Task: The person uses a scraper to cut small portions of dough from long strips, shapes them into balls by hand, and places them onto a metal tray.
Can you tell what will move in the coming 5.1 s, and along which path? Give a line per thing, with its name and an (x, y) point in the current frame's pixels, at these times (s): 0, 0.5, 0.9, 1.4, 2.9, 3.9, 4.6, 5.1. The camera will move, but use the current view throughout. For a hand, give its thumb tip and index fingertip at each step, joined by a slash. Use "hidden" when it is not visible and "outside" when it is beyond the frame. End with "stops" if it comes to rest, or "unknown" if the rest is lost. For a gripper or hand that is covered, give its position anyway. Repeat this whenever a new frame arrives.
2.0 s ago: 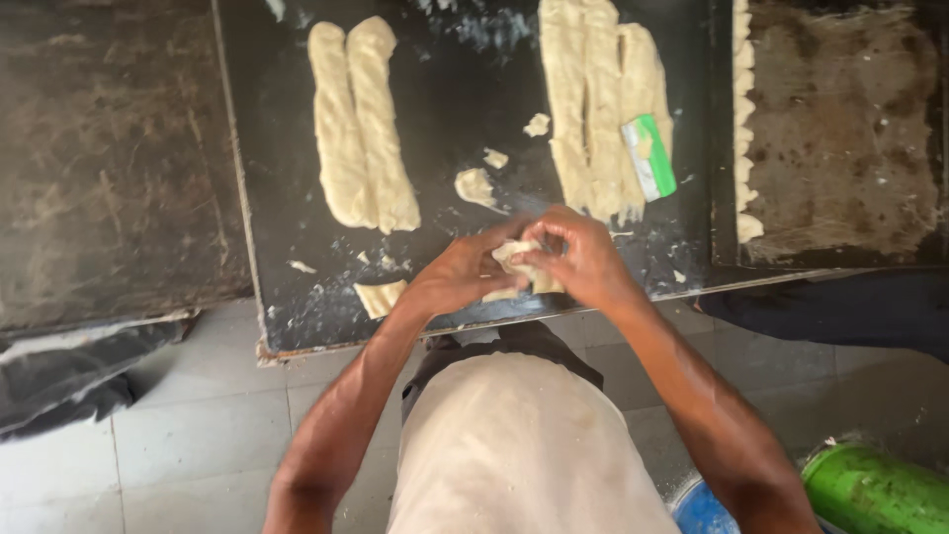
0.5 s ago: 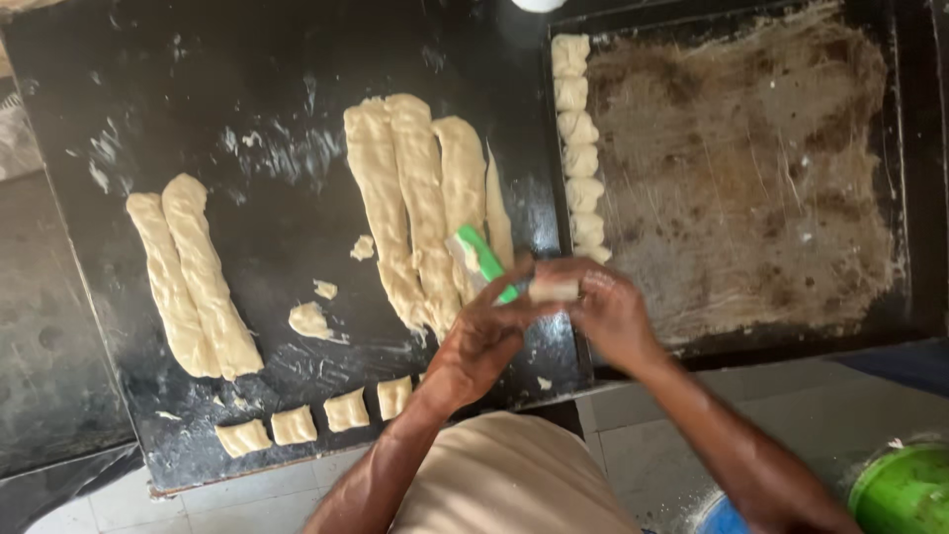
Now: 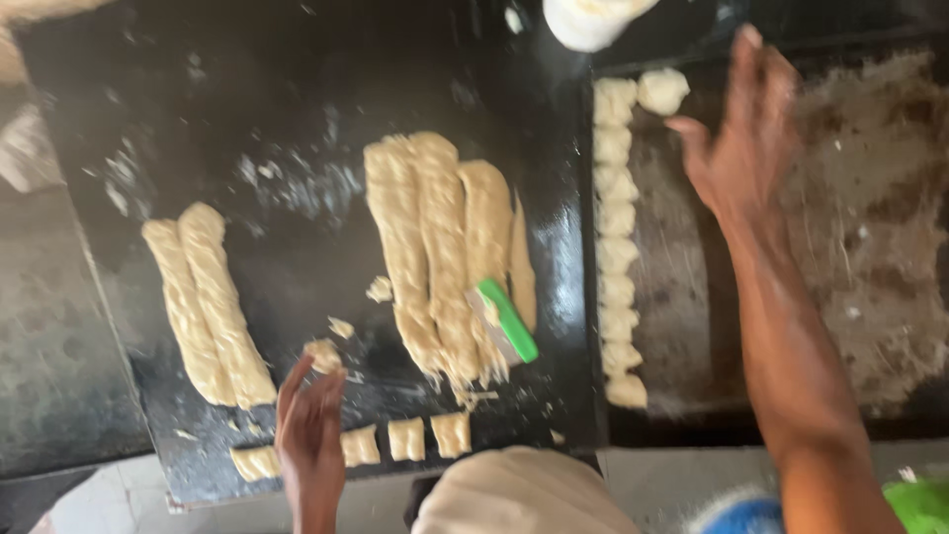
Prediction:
small dough piece: (406, 439) (424, 421) (324, 446) (321, 411) (416, 431) (626, 184) stops
small dough piece: (360, 445) (360, 445) (360, 445) (360, 445) (360, 445) (360, 445) (344, 423) (364, 449)
left hand: (328, 393)/(335, 375) (431, 440)/(442, 414) (332, 450)/(332, 407) (316, 421)/(324, 388) (409, 428)/(418, 401) (336, 435)/(328, 408) (339, 430)/(345, 399) (364, 466)/(365, 416)
right hand: (663, 121)/(735, 48) (504, 263)/(494, 242) (395, 299)/(383, 286) (378, 396)/(370, 389) (420, 454)/(413, 408) (625, 214)/(696, 132) (442, 330)/(424, 307) (375, 448)/(376, 420)

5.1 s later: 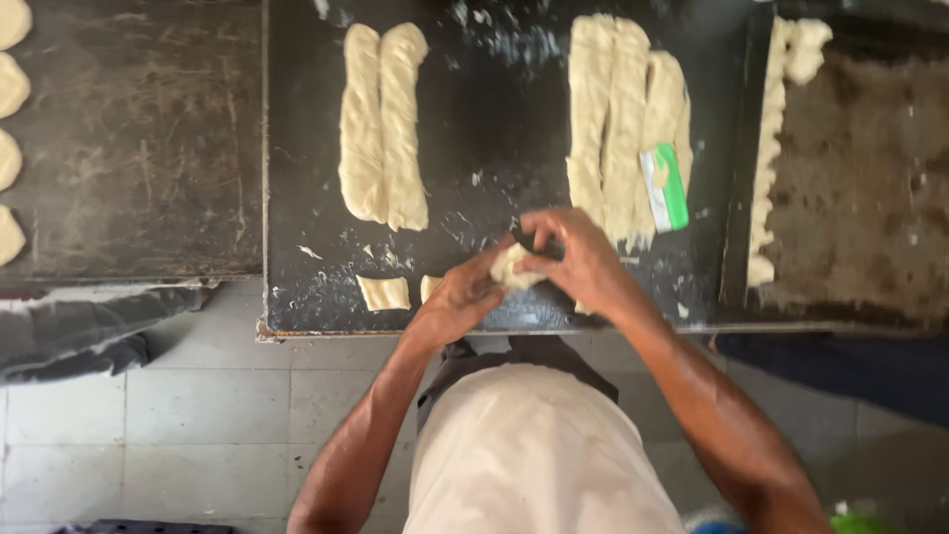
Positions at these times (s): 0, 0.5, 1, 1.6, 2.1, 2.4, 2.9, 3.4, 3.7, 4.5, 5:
small dough piece: (515, 267) (517, 272) (529, 249) (664, 200) (748, 76) stops
small dough piece: (430, 289) (430, 289) (430, 289) (430, 289) (430, 289) (413, 280) (425, 231) (493, 218) (507, 288) (491, 294) (546, 279)
small sticky dough piece: (571, 279) (571, 279) (571, 279) (571, 279) (571, 279) (571, 279) (539, 258) (502, 279) (455, 213) stops
left hand: (510, 286)/(509, 245) (506, 288)/(525, 262) (537, 266)/(529, 241) (619, 221)/(653, 181) (431, 260)/(425, 230) (410, 317)/(418, 295) (421, 242)/(416, 218) (502, 217)/(502, 199) (505, 279)/(515, 256) (499, 308)/(498, 272) (538, 289)/(539, 260)
right hand: (517, 274)/(522, 247) (528, 290)/(536, 255) (596, 297)/(574, 268) (672, 200)/(664, 186) (720, 133)/(782, 71) (733, 85)/(762, 38) (527, 277)/(535, 270) (530, 296)/(517, 277) (547, 312)/(554, 265) (517, 296)/(510, 278) (551, 286)/(548, 268)

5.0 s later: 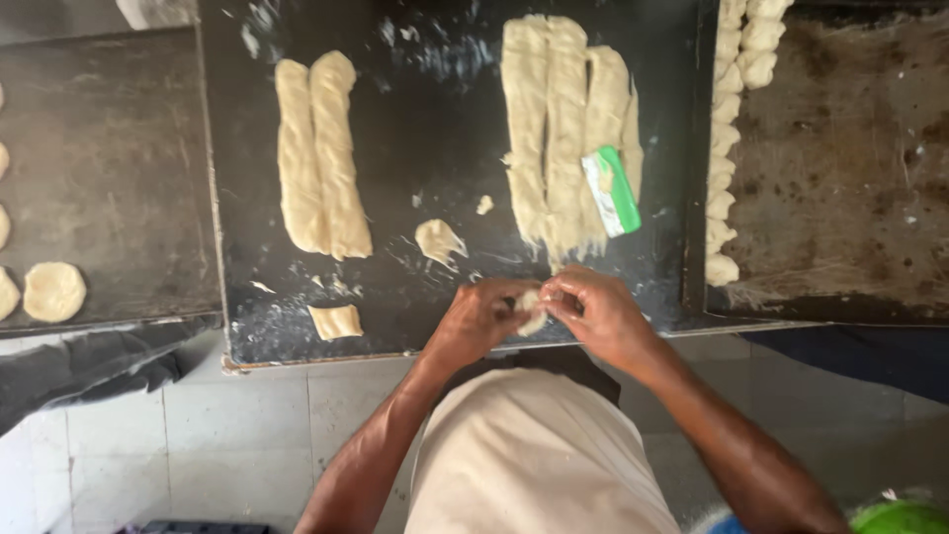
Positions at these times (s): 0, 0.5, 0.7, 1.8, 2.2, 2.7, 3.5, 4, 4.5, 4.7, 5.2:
small dough piece: (529, 310) (663, 208) (815, 113) (735, 111) stops
small dough piece: (335, 320) (335, 320) (335, 320) (385, 314) (447, 340) (430, 336) (502, 301) (757, 188) (727, 155) (717, 145) (717, 145)
small sticky dough piece: (437, 240) (437, 240) (437, 240) (444, 282) hidden hidden hidden hidden hidden hidden hidden
long dough strip: (525, 129) (525, 129) (525, 129) (525, 129) (525, 129) (525, 129) (525, 129) (525, 129) (525, 129) (525, 129) (503, 177)
left hand: (531, 313)/(533, 281) (554, 262)/(588, 226) (390, 257)/(399, 236) (392, 317)/(395, 294) (441, 369)/(447, 312) (429, 360)/(440, 334) (500, 304)/(515, 288) (585, 223)/(604, 192) (368, 316)/(370, 304) (391, 338)/(394, 321) (463, 333)/(432, 282)
right hand: (543, 310)/(539, 292) (683, 208)/(665, 195) (800, 111)/(797, 102) (460, 277)/(456, 266) (461, 338)/(467, 299) (453, 350)/(466, 311) (513, 321)/(501, 294) (793, 184)/(757, 184) (705, 174)/(726, 88) (517, 132)/(530, 87) (482, 165)/(499, 111)

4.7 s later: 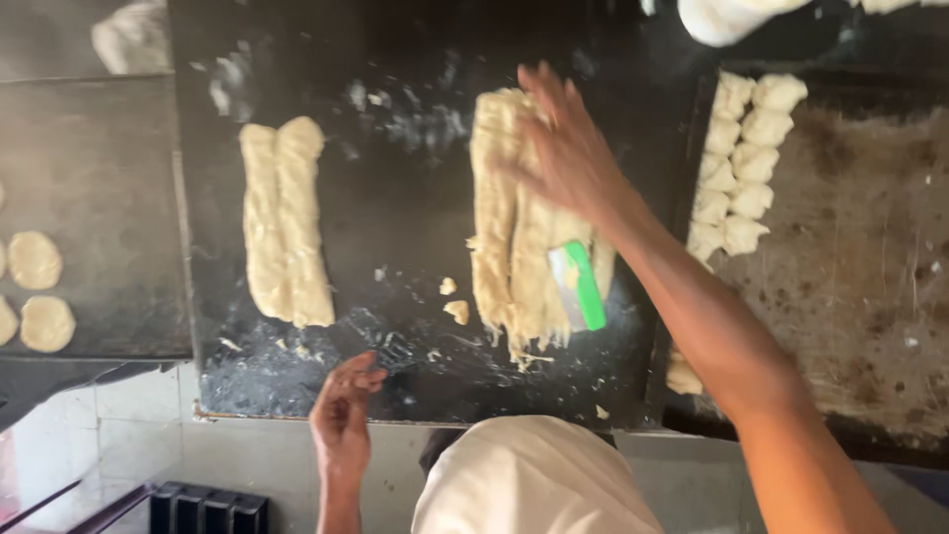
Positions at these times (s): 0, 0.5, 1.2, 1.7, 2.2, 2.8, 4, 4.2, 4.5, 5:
green-handled dough scraper: (577, 286) (577, 286) (577, 286) (577, 286) (577, 286) (577, 286) (286, 373) (200, 360) (247, 367) (376, 349)
long dough strip: (494, 215) (483, 239) (418, 395) (435, 363) (431, 368) (361, 389) (413, 383) stops
left hand: (358, 385)/(364, 365) (427, 397)/(401, 340) (383, 414)/(333, 330) (524, 393)/(519, 347) (379, 377)/(354, 349) (257, 399)/(241, 353) (270, 417)/(225, 361) (228, 416)/(200, 372) (227, 385)/(222, 359) (230, 413)/(237, 358)
right hand: (509, 182)/(530, 134) (468, 216)/(492, 160) (549, 418)/(521, 379) (590, 390)/(587, 344) (439, 420)/(488, 349) (247, 443)/(294, 361) (290, 346)/(289, 320) (223, 368)/(212, 343) (266, 368)/(265, 346) (390, 349)/(395, 333)

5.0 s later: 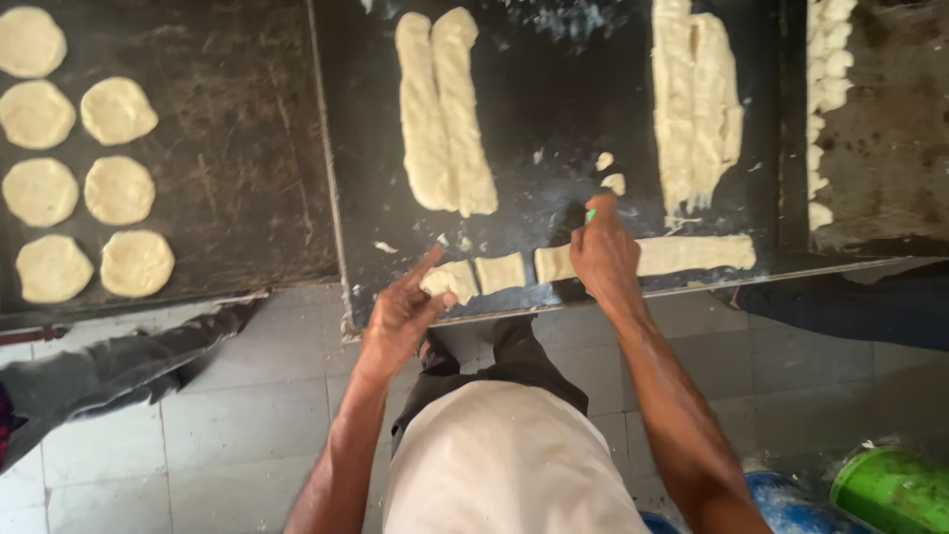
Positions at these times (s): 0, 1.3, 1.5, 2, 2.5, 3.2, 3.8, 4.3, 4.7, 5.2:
green-handled dough scraper: (590, 217) (714, 107) stops
small dough piece: (437, 282) (576, 235) (559, 238) (617, 239) (599, 224) (737, 215) (819, 114) stops
small dough piece: hidden (710, 219) (710, 219) (710, 219) (710, 219) (678, 230) (658, 236) (517, 115) (521, 144) (582, 207)
left hand: (451, 299)/(439, 253) (586, 242)/(579, 225) (568, 244)/(562, 227) (614, 257)/(615, 210) (592, 249)/(612, 220) (720, 221)/(745, 193) (646, 264)/(665, 244) (520, 119)/(491, 113) (529, 148)/(509, 131) (577, 213)/(576, 190)
right hand: (582, 230)/(600, 204) (738, 150)/(739, 115) (746, 262)/(735, 236) (622, 244)/(625, 221) (618, 243)/(624, 210) (740, 221)/(749, 200) (698, 250)/(722, 236) (546, 188)/(551, 178) (534, 199)/(515, 184) (594, 211)/(600, 175)

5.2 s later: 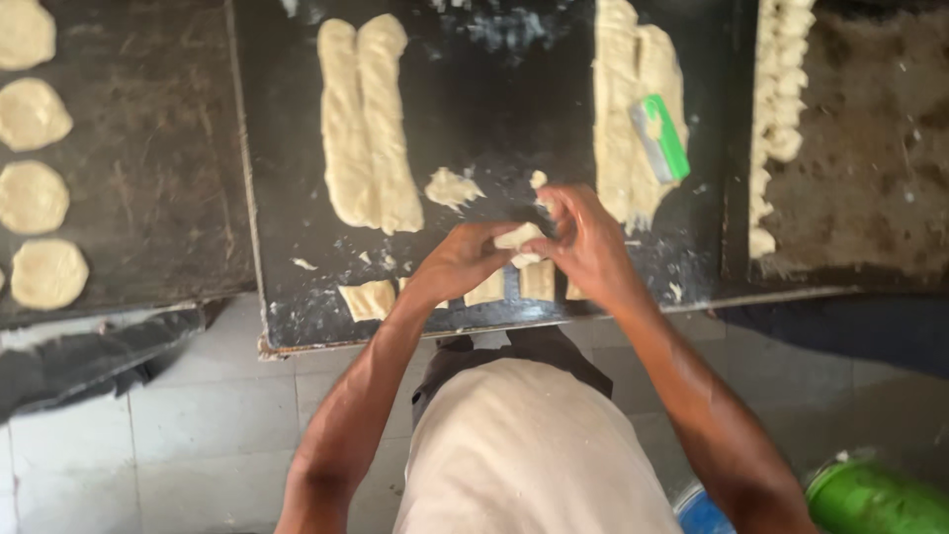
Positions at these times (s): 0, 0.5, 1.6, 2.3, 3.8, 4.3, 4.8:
small dough piece: (520, 242) (568, 254) (773, 175) stops
small dough piece: hidden hidden hidden (483, 255) (504, 280) (554, 258) (675, 266)
left hand: (515, 248)/(519, 222) (559, 279)/(573, 251) (574, 267)/(580, 249) (472, 257)/(490, 243) (510, 305)/(513, 269) (559, 275)/(561, 243) (643, 288)/(678, 266)
right hand: (531, 248)/(536, 212) (584, 272)/(594, 245) (758, 207)/(792, 166) (635, 269)/(610, 249) (531, 290)/(520, 252) (614, 266)/(600, 209) (682, 278)/(686, 257)

